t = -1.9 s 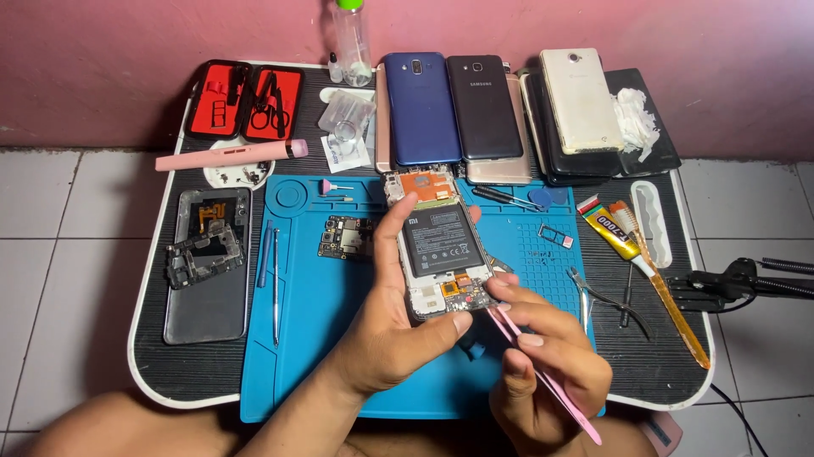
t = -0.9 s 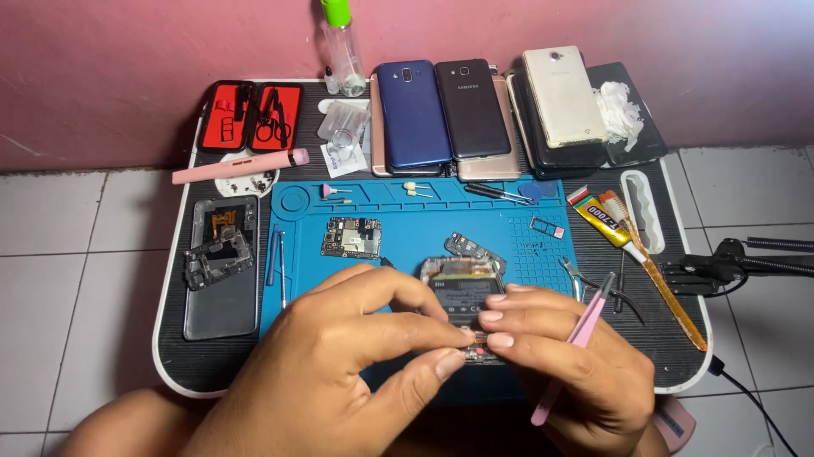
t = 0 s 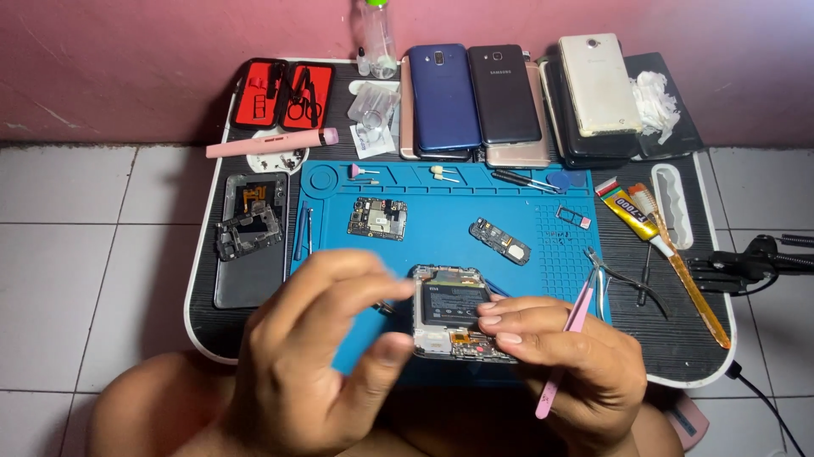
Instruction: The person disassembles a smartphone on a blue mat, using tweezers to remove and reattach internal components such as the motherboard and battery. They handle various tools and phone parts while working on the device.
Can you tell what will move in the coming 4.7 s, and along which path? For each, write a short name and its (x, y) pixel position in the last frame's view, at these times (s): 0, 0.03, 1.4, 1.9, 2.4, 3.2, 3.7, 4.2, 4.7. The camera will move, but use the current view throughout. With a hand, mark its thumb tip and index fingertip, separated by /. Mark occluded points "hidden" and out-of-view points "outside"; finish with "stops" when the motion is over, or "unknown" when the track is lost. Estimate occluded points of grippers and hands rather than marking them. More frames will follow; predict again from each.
opened smartphone with exposed battery: (455, 311) (458, 311) (380, 362) (365, 330) (465, 299) (486, 265) (485, 268) (478, 278) (484, 282)
pink tweezers: (568, 338) (572, 340) (451, 419) (525, 406) (595, 308) (556, 274) stops
blue plastic pry tool: (497, 288) (497, 288) (497, 288) (497, 288) (497, 288) (610, 291) (600, 300) (575, 285) (588, 277)
left hand: (396, 342)/(404, 289) (386, 339)/(393, 306) (419, 435)/(403, 296) (332, 365)/(390, 244) (484, 313)/(494, 278) (514, 297)/(481, 241) (508, 287)/(474, 243) (512, 292)/(477, 258) (520, 290)/(507, 257)
right hand: (519, 367)/(503, 344) (519, 362)/(511, 340) (406, 427)/(394, 395) (472, 402)/(494, 304) (574, 335)/(561, 315) (615, 309)/(607, 293) (579, 323)/(599, 315) (568, 310)/(571, 300) (590, 299)/(591, 294)

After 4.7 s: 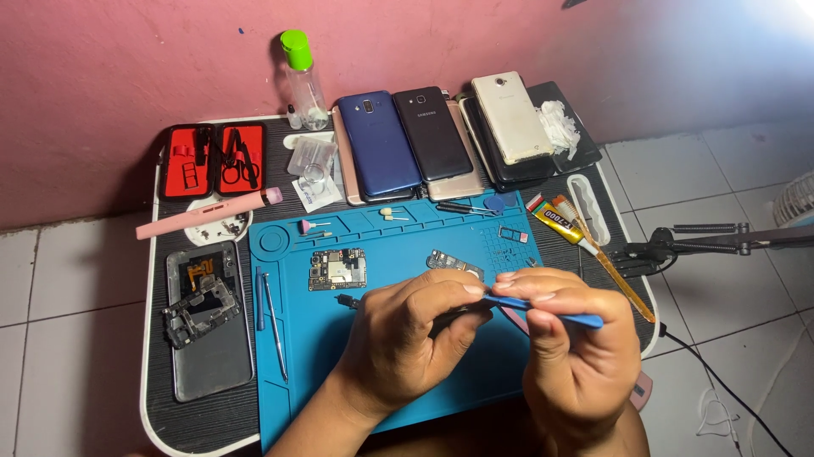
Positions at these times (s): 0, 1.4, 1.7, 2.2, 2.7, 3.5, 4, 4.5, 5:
opened smartphone with exposed battery: (454, 315) (459, 302) (457, 321) (464, 330) (459, 339) (450, 320) (457, 328) stops
blue plastic pry tool: (542, 310) (569, 303) (563, 309) (558, 320) (557, 320) (522, 305) (517, 294) stops
left hand: (485, 314)/(471, 292) (480, 310)/(462, 273) (479, 314)/(458, 281) (489, 326)/(474, 303) (489, 325)/(465, 300) (480, 297)/(457, 279) stops
right hand: (543, 312)/(543, 306) (575, 315)/(564, 301) (547, 326)/(543, 311) (537, 346)/(535, 333) (538, 338)/(536, 329) (507, 307)/(504, 300) (511, 292)/(501, 292) stops

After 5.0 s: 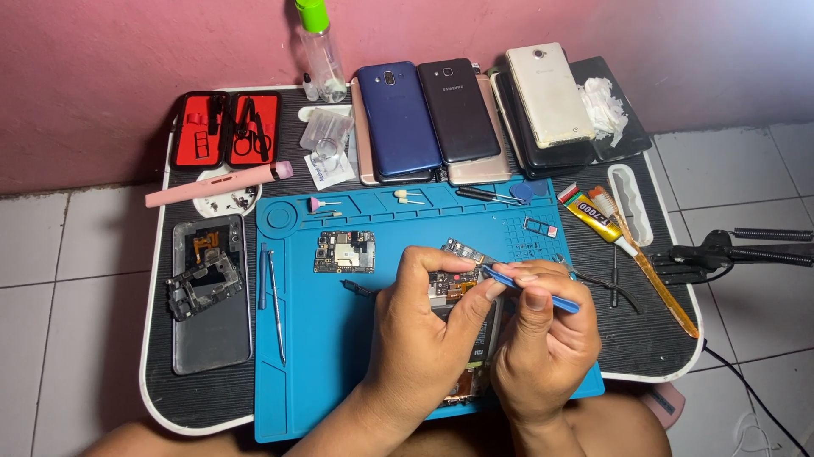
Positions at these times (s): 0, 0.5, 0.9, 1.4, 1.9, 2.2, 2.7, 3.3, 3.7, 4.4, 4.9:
opened smartphone with exposed battery: (467, 328) (390, 315) (343, 342) outside outside outside (389, 383) (380, 369) (384, 382) (392, 365) (399, 362)
blue plastic pry tool: (530, 289) (550, 295) (489, 324) (486, 341) stops
left hand: (491, 284)/(463, 267) (388, 246)/(365, 233) (335, 259)/(330, 246) (347, 402)/(373, 352) outside outside/(382, 417) (361, 335)/(409, 250) (368, 368)/(405, 273) (382, 379)/(416, 280) (395, 384)/(421, 260) (405, 306)/(421, 266)
right hand: (536, 285)/(522, 284) (534, 291)/(538, 255) (490, 350)/(501, 318) outside outside outside (487, 282)/(465, 269) (450, 310)/(415, 291) (453, 327)/(426, 316) (426, 319)/(427, 299) (427, 334)/(416, 319)

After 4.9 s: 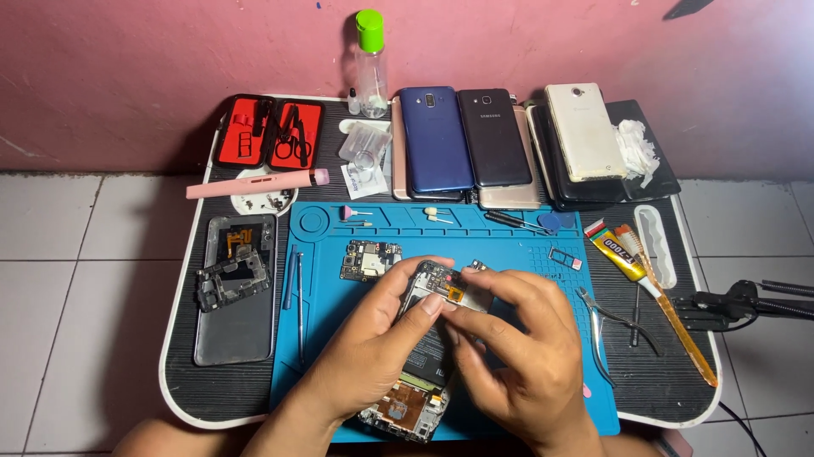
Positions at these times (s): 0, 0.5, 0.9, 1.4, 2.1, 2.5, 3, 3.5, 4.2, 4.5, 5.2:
opened smartphone with exposed battery: (426, 349) (422, 361) (340, 329) (437, 313) (385, 291) (385, 285) (421, 288) (393, 275) (375, 275) (377, 279) (388, 306)
pink tweezers: (586, 390) (586, 390) hidden hidden (529, 322) (553, 319) outside (505, 326) (482, 328) (479, 328) (508, 332)
left hand: (437, 298)/(453, 264) (447, 317)/(463, 270) (329, 298)/(344, 228) (242, 256)/(378, 214) (421, 311)/(433, 247) (438, 322)/(427, 261) (470, 328)/(456, 253) (451, 334)/(427, 251) (444, 326)/(399, 245) (444, 329)/(402, 245) (470, 359)/(449, 270)
right hand: (456, 324)/(447, 309) (474, 317)/(459, 303) (488, 311)/(487, 296) (494, 298)/(467, 288) (528, 331)/(544, 336) (555, 320)/(547, 317) outside (507, 330)/(511, 307) (491, 340)/(494, 328) (492, 338)/(490, 325) (484, 332)/(450, 325)

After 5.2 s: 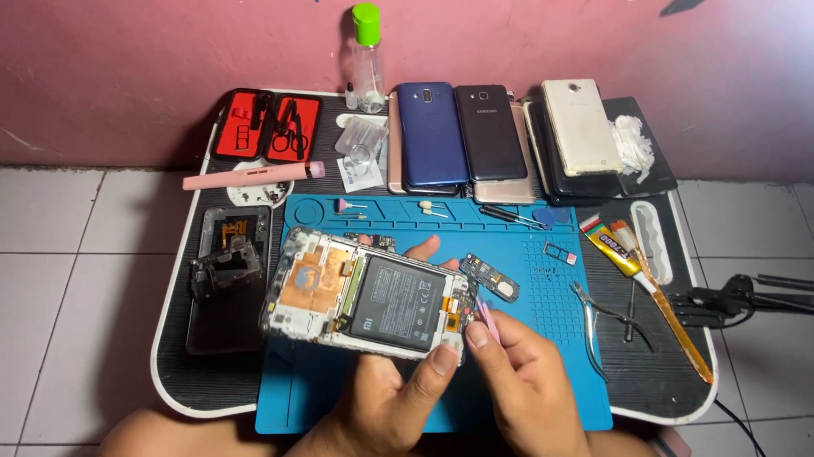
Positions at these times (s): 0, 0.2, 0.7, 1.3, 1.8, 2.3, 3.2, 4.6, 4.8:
opened smartphone with exposed battery: (369, 297) (421, 344) (459, 379) (448, 372) (449, 369) (451, 369) (441, 368) stops
pink tweezers: (490, 325) (544, 308) (561, 296) (463, 326) (465, 327) (466, 327) (472, 332) (536, 373) (561, 370)
left hand: (449, 350)/(432, 263) (367, 361)/(417, 279) (422, 318)/(462, 268) (429, 320)/(467, 278) (436, 320)/(469, 273) (435, 325)/(473, 279) (382, 286)/(467, 264) (362, 310)/(427, 256) (403, 304)/(434, 263)
right hand: (470, 327)/(437, 320) (519, 319)/(486, 305) (552, 304)/(559, 302) (465, 343)/(461, 333) (464, 344)/(461, 346) (466, 345)/(463, 347) (475, 344)/(475, 334) (510, 356)/(509, 342) (528, 342)/(530, 335)

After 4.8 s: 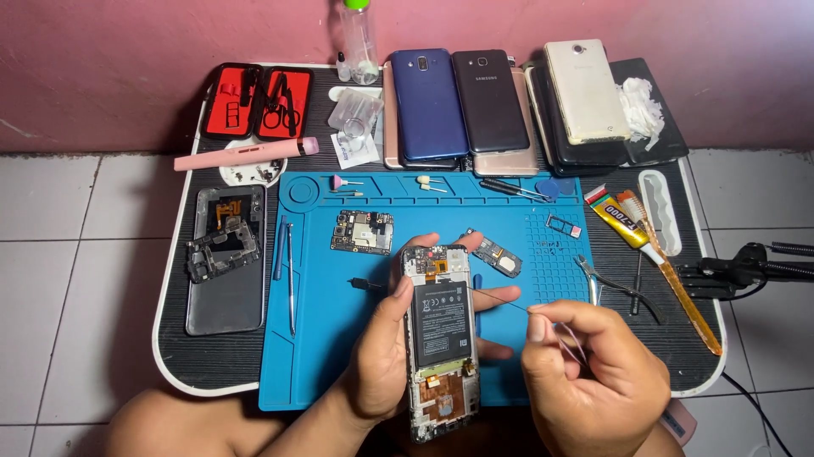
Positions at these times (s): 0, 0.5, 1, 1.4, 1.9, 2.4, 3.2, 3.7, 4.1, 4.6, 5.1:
opened smartphone with exposed battery: (441, 340) (439, 351) (453, 354) (458, 349) (472, 354) (469, 356) (470, 343) (458, 338) (464, 338) (426, 342) (327, 316)
pink tweezers: (570, 347) (585, 355) (562, 341) (565, 329) (574, 321) (566, 319) (586, 329) (575, 332) (576, 326) (518, 334) (485, 323)
thin antenna cable: (502, 302) (497, 307) (423, 316) (348, 324) (339, 301) (341, 288) (358, 322) (364, 340) (314, 313) (255, 281) (200, 251)
left hand: (405, 282)/(437, 239) (418, 289)/(438, 263) (415, 278)/(422, 252) (411, 278)/(403, 265) (404, 278)/(411, 267) (407, 277)/(410, 270) (410, 280)/(413, 269) (418, 280)/(415, 276) (418, 279)/(416, 268) (395, 266)/(395, 268) (276, 234)/(271, 228)
right hand: (535, 319)/(537, 311) (550, 329)/(549, 322) (546, 367)/(542, 331) (494, 327)/(537, 344) (504, 324)/(551, 340) (496, 328)/(545, 335) (503, 323)/(556, 348) (491, 319)/(540, 349) (499, 313)/(545, 341) (456, 326)/(504, 353) (446, 319)/(489, 328)

